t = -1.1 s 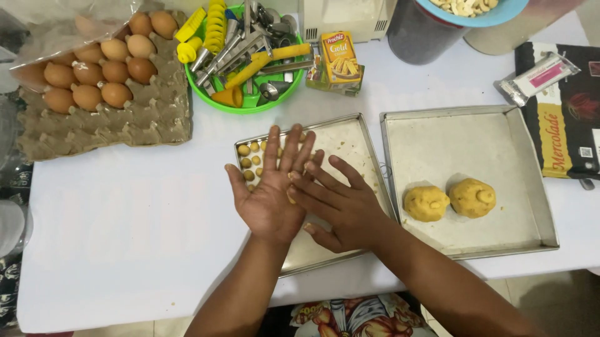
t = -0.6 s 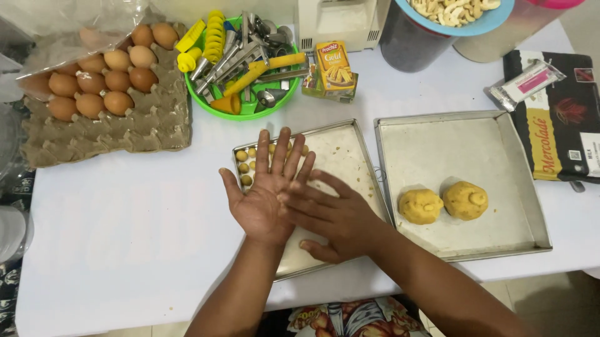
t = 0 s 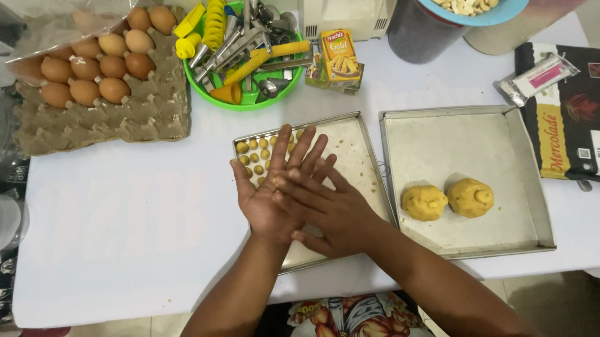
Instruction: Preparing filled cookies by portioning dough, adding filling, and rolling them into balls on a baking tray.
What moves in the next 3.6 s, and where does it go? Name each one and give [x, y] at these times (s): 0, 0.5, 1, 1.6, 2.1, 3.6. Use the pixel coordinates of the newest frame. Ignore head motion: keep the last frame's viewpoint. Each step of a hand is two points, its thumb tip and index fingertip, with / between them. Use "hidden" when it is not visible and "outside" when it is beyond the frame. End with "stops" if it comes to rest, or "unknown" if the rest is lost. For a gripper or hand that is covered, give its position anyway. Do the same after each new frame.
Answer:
left hand: [234, 161]/[287, 126] [224, 160]/[276, 120] [216, 161]/[265, 119] [214, 164]/[256, 120] [226, 162]/[274, 121] [222, 158]/[268, 118]
right hand: [292, 235]/[275, 196] [302, 224]/[284, 190] [304, 225]/[288, 195] [302, 235]/[279, 211] [294, 249]/[268, 224] [307, 222]/[288, 192]

